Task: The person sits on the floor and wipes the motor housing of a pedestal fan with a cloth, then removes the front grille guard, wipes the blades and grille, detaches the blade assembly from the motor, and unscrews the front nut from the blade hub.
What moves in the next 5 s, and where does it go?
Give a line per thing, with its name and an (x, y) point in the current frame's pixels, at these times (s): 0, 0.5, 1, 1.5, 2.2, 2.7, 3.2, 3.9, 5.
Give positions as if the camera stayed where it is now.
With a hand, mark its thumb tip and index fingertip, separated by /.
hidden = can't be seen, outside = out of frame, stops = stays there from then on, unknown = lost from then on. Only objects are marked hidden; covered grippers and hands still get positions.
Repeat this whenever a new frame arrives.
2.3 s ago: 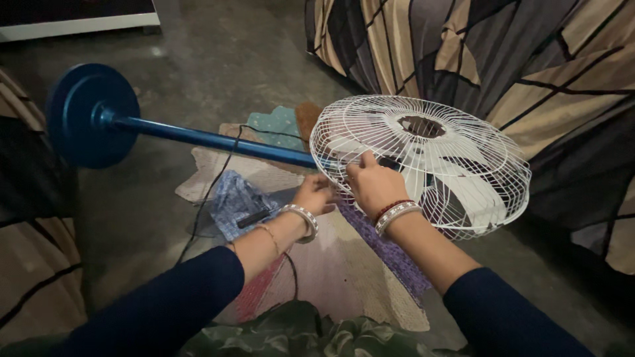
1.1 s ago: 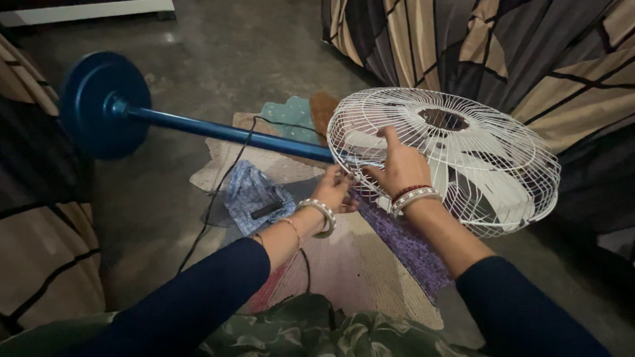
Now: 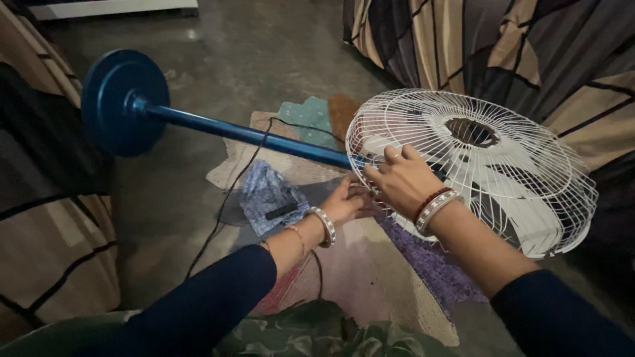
white wire front grille: (468, 157) (466, 157) (461, 152) (458, 155) (464, 158) (463, 153) (485, 168) (480, 168) (493, 158)
left hand: (363, 202)/(360, 177) (369, 209)/(364, 179) (359, 192)/(362, 180) (360, 194)/(362, 184) (360, 196)/(363, 184) (369, 162)/(370, 149) (519, 236)/(544, 222) (555, 263)/(561, 243) (590, 244)/(570, 222)
right hand: (378, 200)/(374, 174) (379, 203)/(387, 187) (382, 191)/(382, 189) (387, 191)/(385, 192) (386, 186)/(387, 184) (484, 181)/(494, 161) (575, 235)/(610, 224) (564, 248)/(570, 266) (527, 275)/(547, 259)

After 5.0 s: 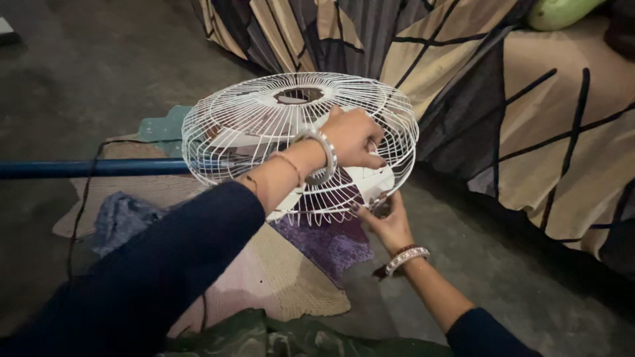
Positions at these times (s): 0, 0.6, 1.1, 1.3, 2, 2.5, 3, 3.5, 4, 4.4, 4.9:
white wire front grille: (300, 117) (289, 102) (264, 59) (281, 38) (622, 145) (607, 217) (574, 252) (566, 249) (347, 228) stops
left hand: (379, 169)/(364, 156) (350, 173)/(332, 155) (308, 190)/(311, 172) (311, 190)/(304, 189) (494, 281)/(496, 274) (501, 273)/(534, 294) (499, 254)/(515, 254) (441, 200)/(454, 197) (326, 144)/(336, 125) (154, 131)/(152, 127) (132, 233)/(140, 223)
right hand: (357, 210)/(375, 192) (418, 179)/(419, 175) (407, 125)/(397, 126) (430, 112)/(407, 126) outside outside outside outside (395, 143)/(404, 115) (187, 155)/(186, 136) (136, 235)/(139, 229)

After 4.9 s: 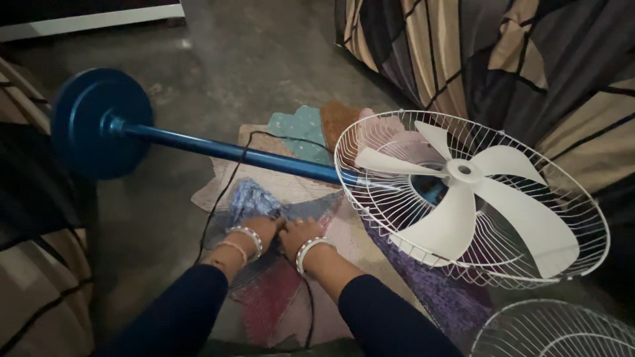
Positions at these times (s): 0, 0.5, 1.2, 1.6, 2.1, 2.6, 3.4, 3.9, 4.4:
white five-blade fan propeller: (462, 173) (462, 173) (461, 170) (452, 185) (454, 197) (455, 192) (452, 189) (451, 190) (446, 189)
black-handled screwdriver: (279, 224) (285, 163) (454, 141) (468, 170) (479, 166) (490, 162) (502, 167) (493, 170) (480, 160)
blue pedestal fan: (432, 188) (432, 188) (432, 188) (425, 204) (428, 212) (429, 207) stops
left hand: (273, 236)/(280, 227) (284, 155)/(284, 146) (482, 131)/(485, 115) (498, 153)/(506, 138) (513, 175)/(532, 161) (524, 166)/(510, 153) (547, 178)/(545, 163) (545, 174)/(558, 158) (541, 167)/(523, 148)
right hand: (286, 245)/(285, 237) (289, 176)/(292, 149) (483, 186)/(500, 153) (469, 198)/(477, 165) (468, 203)/(478, 187) (473, 202)/(492, 176) (490, 189)/(503, 177) (497, 186)/(502, 174) (488, 185)/(493, 175)

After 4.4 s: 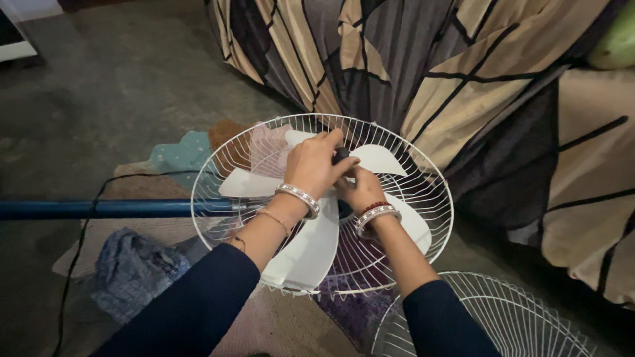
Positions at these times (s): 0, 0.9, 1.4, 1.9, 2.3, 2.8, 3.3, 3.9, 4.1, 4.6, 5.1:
white five-blade fan propeller: (335, 186) (339, 182) (340, 182) (326, 175) (335, 175) (341, 176) (409, 131) (634, 308) (629, 356) outside outside
black-handled screwdriver: (342, 157) (345, 157) (338, 160) (289, 154) (299, 176) (310, 176) (374, 136) (621, 299) (617, 341) outside (556, 227)
blue pedestal fan: (325, 206) (329, 203) (330, 200) (316, 192) (331, 190) stops
left hand: (355, 161)/(339, 147) (345, 165)/(346, 147) (340, 165)/(336, 151) (277, 158)/(272, 145) (286, 195)/(289, 175) (294, 191)/(305, 174) (356, 153)/(370, 131) (581, 291)/(610, 283) (579, 330)/(610, 324) outside/(592, 349) (537, 225)/(537, 210)
right hand: (337, 182)/(342, 171) (339, 180)/(342, 169) (335, 180)/(339, 170) (303, 197)/(316, 160) (326, 199)/(346, 163) (375, 215)/(365, 172) (471, 194)/(451, 122) outside outside outside (577, 256)/(569, 214)

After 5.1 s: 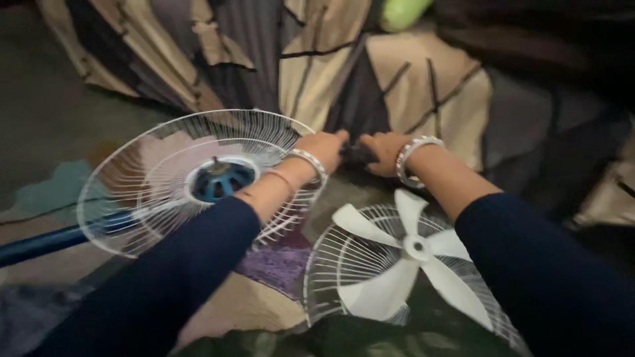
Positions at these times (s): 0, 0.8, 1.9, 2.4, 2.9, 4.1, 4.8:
black-handled screwdriver: (355, 153) (152, 166) (152, 167) (151, 166) (159, 163) (157, 169) (157, 162)
blue pedestal fan: (222, 182) (233, 201) (232, 206) stops
left hand: (340, 155)/(340, 145) (155, 165)/(147, 156) (159, 167)/(148, 155) (164, 162)/(145, 160) (164, 164)/(159, 142) (153, 168)/(160, 144) (159, 168)/(160, 147)
right hand: (372, 168)/(364, 142) (203, 188)/(202, 173) (202, 202)/(196, 180) (200, 203)/(196, 180) stops

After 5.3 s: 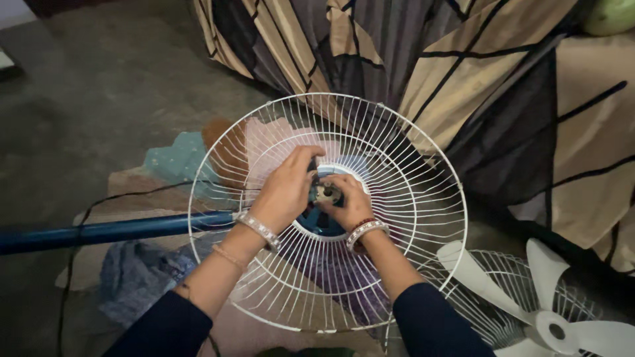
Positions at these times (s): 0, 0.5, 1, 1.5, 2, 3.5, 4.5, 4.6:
black-handled screwdriver: (314, 167) (327, 177) (323, 174) (324, 171) (310, 172) (321, 173) (313, 174) (313, 176)
left hand: (312, 177)/(322, 151) (321, 184)/(329, 161) (324, 179)/(321, 163) (327, 180)/(328, 159) (315, 179)/(310, 159) (323, 183)/(324, 161) (321, 183)/(316, 163) (320, 184)/(314, 165)

